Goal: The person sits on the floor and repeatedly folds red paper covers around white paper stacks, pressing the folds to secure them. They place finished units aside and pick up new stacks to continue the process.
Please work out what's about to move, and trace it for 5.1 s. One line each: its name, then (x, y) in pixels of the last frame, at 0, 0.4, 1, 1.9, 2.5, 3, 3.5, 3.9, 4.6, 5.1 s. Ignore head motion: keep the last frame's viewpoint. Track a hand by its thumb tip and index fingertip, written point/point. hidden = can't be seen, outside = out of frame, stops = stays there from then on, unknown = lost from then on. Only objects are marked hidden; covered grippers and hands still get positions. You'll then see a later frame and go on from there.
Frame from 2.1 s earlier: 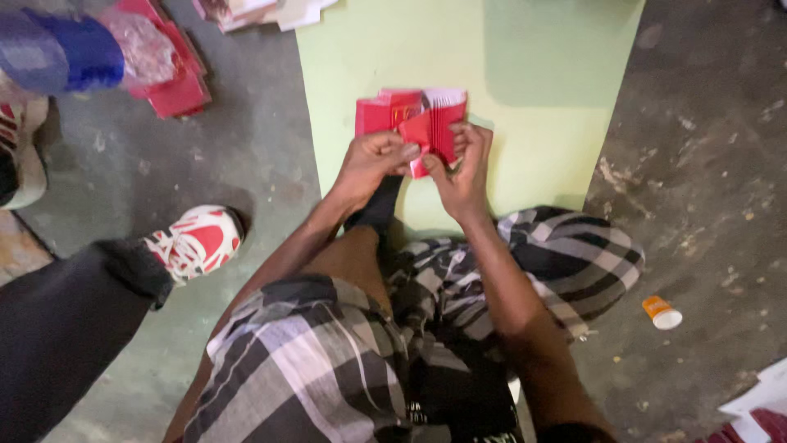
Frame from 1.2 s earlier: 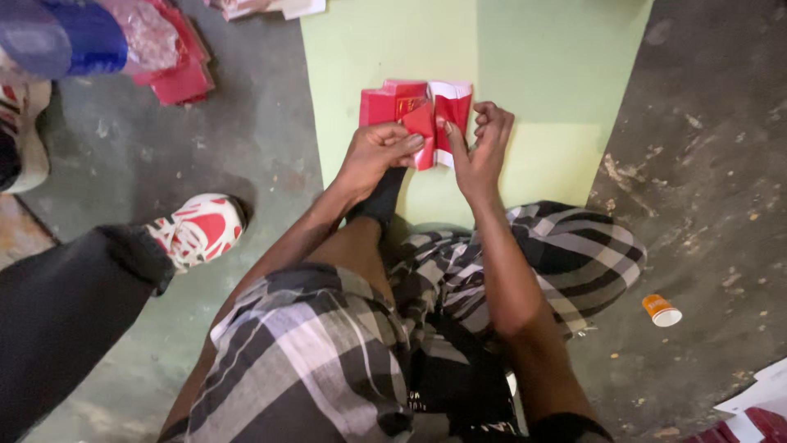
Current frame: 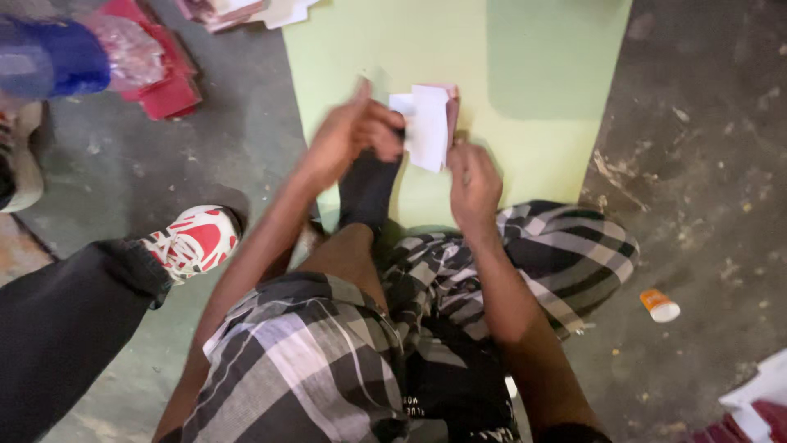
left hand: (373, 81)/(411, 119) (411, 136)/(422, 135) (402, 148)/(409, 128) (401, 149)/(410, 142) (402, 149)/(409, 146) (399, 150)/(406, 148) stops
right hand: (453, 146)/(453, 138) (409, 155)/(407, 149) (436, 161)/(439, 150) (431, 130)/(480, 92) (431, 130)/(481, 93) (433, 132)/(491, 99) (434, 132)/(482, 91) (429, 136)/(475, 92) (430, 134)/(492, 92) (429, 132)/(475, 90)

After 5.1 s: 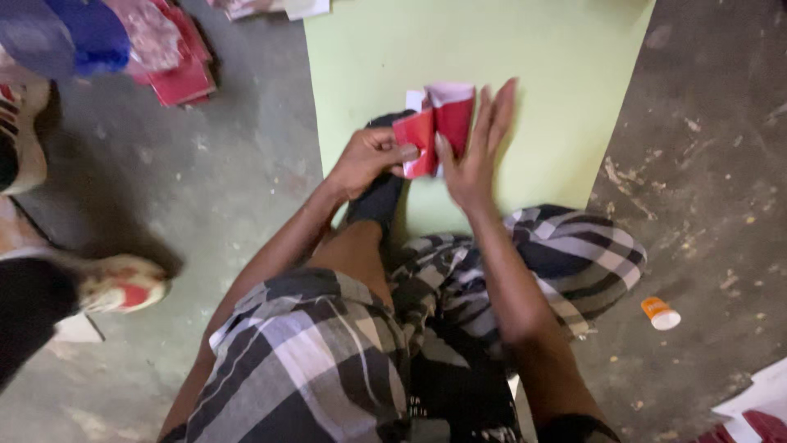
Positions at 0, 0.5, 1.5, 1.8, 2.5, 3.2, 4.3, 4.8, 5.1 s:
left hand: (413, 151)/(413, 152) (410, 152)/(414, 151) (408, 149)/(414, 148) (408, 145)/(416, 142) (411, 145)/(408, 152) (409, 146)/(412, 151) (401, 130)/(380, 97) (415, 104)/(426, 93) (403, 104)/(399, 76)
right hand: (438, 133)/(487, 91) (426, 141)/(489, 99) (423, 150)/(476, 93) (440, 131)/(498, 91) (434, 135)/(477, 90) (424, 150)/(475, 95) (447, 133)/(490, 89) (443, 149)/(460, 118) (418, 157)/(435, 122)

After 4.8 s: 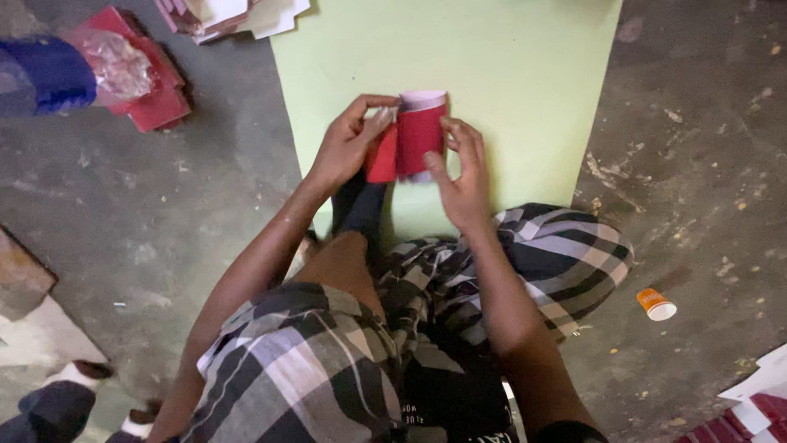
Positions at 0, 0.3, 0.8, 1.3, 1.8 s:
red and white folded paper stack: (412, 138) (416, 130) (431, 132) stops
left hand: (395, 111)/(405, 99) (383, 112)/(377, 83) (436, 157)/(453, 93) (435, 178)/(452, 86) (435, 177)/(427, 85)
right hand: (426, 154)/(442, 121) (402, 163)/(416, 127) (440, 155)/(445, 147) (460, 123)/(484, 105) (493, 56)/(491, 37)

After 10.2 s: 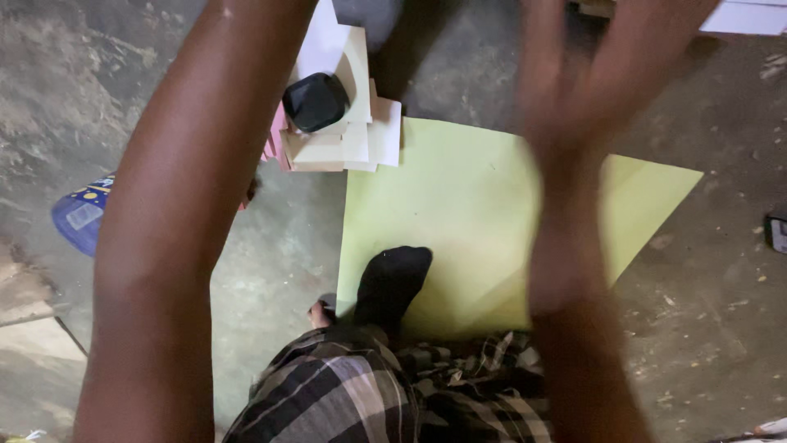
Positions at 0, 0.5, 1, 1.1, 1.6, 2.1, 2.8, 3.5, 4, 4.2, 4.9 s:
light blue earbud case: hidden hidden (545, 79) (504, 142) (480, 177) stops
black rounded square case: (315, 102) (315, 102) (315, 102) (315, 102) (345, 69) (346, 139) (309, 155) (312, 142) (312, 142) (311, 139) (308, 128)
white and pink-red die-cut paper stack: hidden hidden hidden hidden hidden (262, 59) (414, 166) (471, 256) (447, 298) stops
red and cream paper cover: hidden hidden hidden hidden hidden hidden (394, 156) (409, 178) (454, 156) (485, 108) (404, 63)

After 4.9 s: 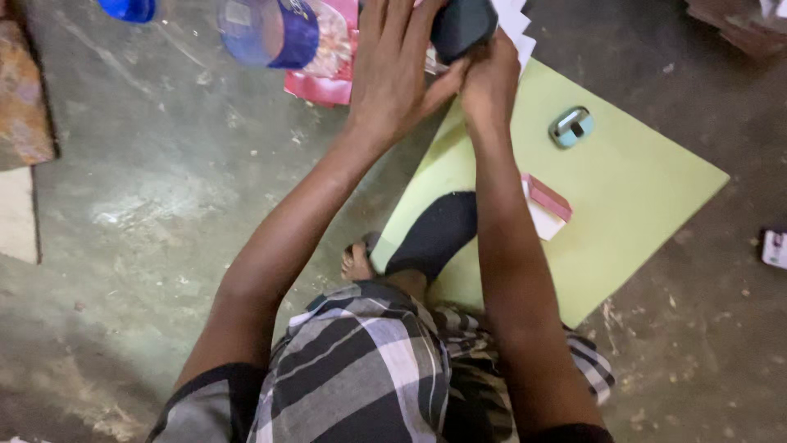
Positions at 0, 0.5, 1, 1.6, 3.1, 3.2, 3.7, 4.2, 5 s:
white and pink-red die-cut paper stack: (544, 207) (544, 207) (546, 247) (525, 294) (533, 263) (541, 256) (534, 234) (534, 235) (515, 229)
left hand: (450, 70)/(433, 3) (466, 112)/(467, 69) (495, 202)/(515, 186) (503, 230)/(526, 225) (488, 222)/(507, 195) (492, 212)/(514, 178) (476, 191)/(494, 145) (466, 214)/(494, 209) (459, 199)/(460, 195)
right hand: (476, 33)/(470, 19) (534, 221)/(582, 203) (511, 221)/(533, 205) (521, 253)/(532, 241) (503, 221)/(514, 212) (505, 222)/(511, 213) (505, 217)/(511, 207) (497, 233)/(507, 222) (468, 233)/(462, 228)

